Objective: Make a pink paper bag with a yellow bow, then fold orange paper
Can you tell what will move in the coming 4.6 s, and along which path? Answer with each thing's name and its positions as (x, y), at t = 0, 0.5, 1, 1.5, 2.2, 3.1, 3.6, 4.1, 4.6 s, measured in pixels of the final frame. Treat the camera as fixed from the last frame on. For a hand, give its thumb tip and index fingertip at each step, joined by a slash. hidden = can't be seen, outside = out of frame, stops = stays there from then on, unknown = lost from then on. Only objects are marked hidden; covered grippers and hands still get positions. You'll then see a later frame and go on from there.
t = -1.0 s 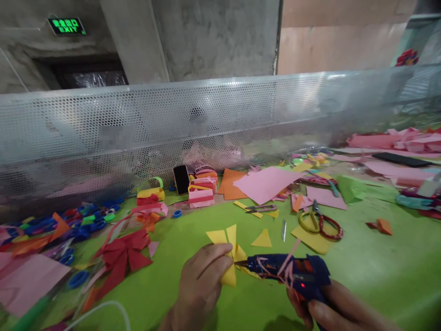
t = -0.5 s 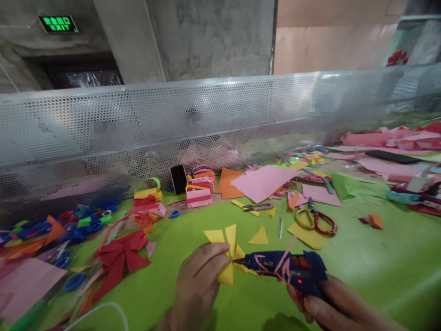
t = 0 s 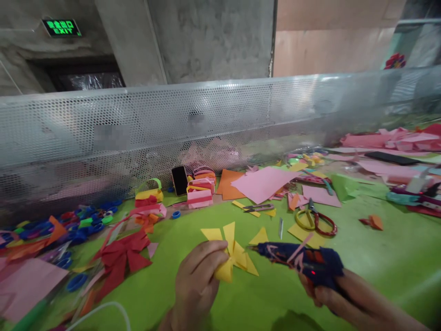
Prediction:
blue glue gun: (307, 260) (352, 207) stops
yellow paper bow: (228, 250) (223, 252) (218, 243) (251, 192) (259, 186) (236, 246) (236, 234) (232, 237) (235, 229)
pink paper bag with yellow handle: (200, 197) (200, 197) (200, 197) (200, 197) (200, 196) (222, 215) (230, 219) stops
left hand: (222, 261)/(229, 259) (222, 251)/(219, 254) (224, 247)/(217, 247) (196, 241)/(194, 237) (194, 193)/(189, 192) (222, 230)/(216, 218) (226, 235)/(223, 221) (221, 231)/(218, 222) (226, 236)/(222, 223)
right hand: (309, 282)/(305, 288) (296, 213)/(288, 203) (216, 249)/(225, 249) (253, 193)/(251, 194) (262, 185)/(259, 187) (240, 240)/(233, 247) (233, 234)/(232, 234) (233, 243)/(235, 243) (233, 231)/(238, 238)

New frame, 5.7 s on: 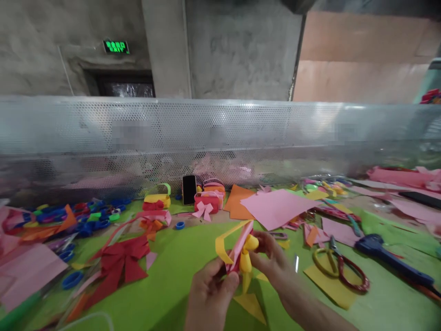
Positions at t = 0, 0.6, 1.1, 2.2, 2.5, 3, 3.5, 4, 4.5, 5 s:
yellow paper bow: (247, 253) (247, 253) (240, 257) (251, 257) (242, 257) (230, 253) (211, 241) (214, 241) (231, 260) (226, 262)
pink paper bag with yellow handle: (239, 248) (237, 249) (230, 250) (243, 253) (232, 251) (219, 247) (198, 238) (201, 242) (223, 256) (222, 250)
left hand: (242, 268)/(242, 257) (248, 282)/(235, 251) (234, 269)/(224, 251) (246, 280)/(238, 254) (222, 253)/(221, 247) (209, 253)/(212, 248) (191, 246)/(194, 241) (193, 247)/(196, 242) (206, 255)/(212, 256) (204, 252)/(207, 249)
right hand: (246, 248)/(248, 235) (242, 253)/(240, 242) (239, 259)/(240, 241) unknown

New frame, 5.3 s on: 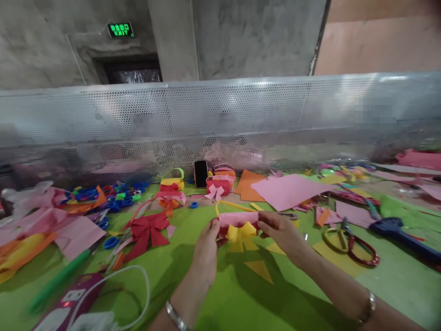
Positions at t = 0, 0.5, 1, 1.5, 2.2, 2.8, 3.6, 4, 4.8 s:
yellow paper bow: (241, 235) (244, 233) (243, 233) (245, 236) (244, 234) (242, 237) (244, 237) (247, 245) (252, 253)
pink paper bag with yellow handle: (238, 222) (243, 222) (240, 222) (243, 224) (242, 224) (239, 228) (243, 227) (245, 233) (246, 238)
left hand: (220, 220)/(223, 221) (229, 219)/(233, 219) (232, 222)/(228, 218) (236, 224)/(232, 219) (232, 224)/(224, 224) (227, 228)/(224, 224) (229, 226)/(225, 225) (234, 232)/(231, 229) (240, 237)/(244, 231)
right hand: (255, 223)/(250, 219) (258, 213)/(253, 214) (257, 219)/(255, 214) (255, 222)/(253, 214) (255, 224)/(254, 217) (253, 230)/(250, 224) (254, 229)/(251, 221) (254, 234)/(255, 232) (251, 238)/(251, 233)

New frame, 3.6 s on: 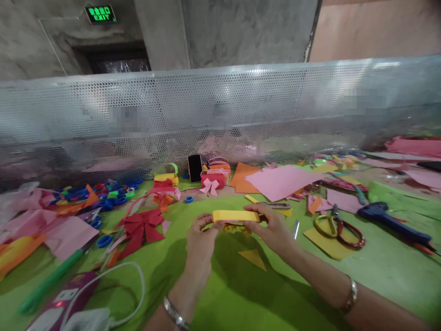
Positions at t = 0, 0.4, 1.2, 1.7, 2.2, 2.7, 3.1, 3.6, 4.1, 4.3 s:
yellow paper bow: (238, 229) (240, 237) (245, 244) (242, 240) (242, 237) (240, 238) (236, 237) (241, 189) (214, 183) (211, 187)
pink paper bag with yellow handle: (236, 220) (238, 225) (240, 230) (236, 227) (236, 225) (234, 224) (230, 228) (240, 179) (212, 179) (211, 179)
left hand: (222, 219)/(219, 219) (227, 225)/(225, 222) (234, 229)/(237, 224) (229, 226)/(230, 221) (230, 225)/(231, 219) (229, 222)/(228, 220) (220, 216)/(220, 219) (226, 235)/(226, 224) (259, 271)/(263, 277) (268, 273)/(262, 270)
right hand: (247, 221)/(244, 213) (247, 225)/(248, 224) (244, 229)/(244, 225) (243, 224)/(244, 220) (249, 220)/(248, 217) (245, 220)/(242, 211) (243, 222)/(246, 225) (257, 183)/(260, 181) (223, 168)/(223, 170) (219, 177)/(219, 178)

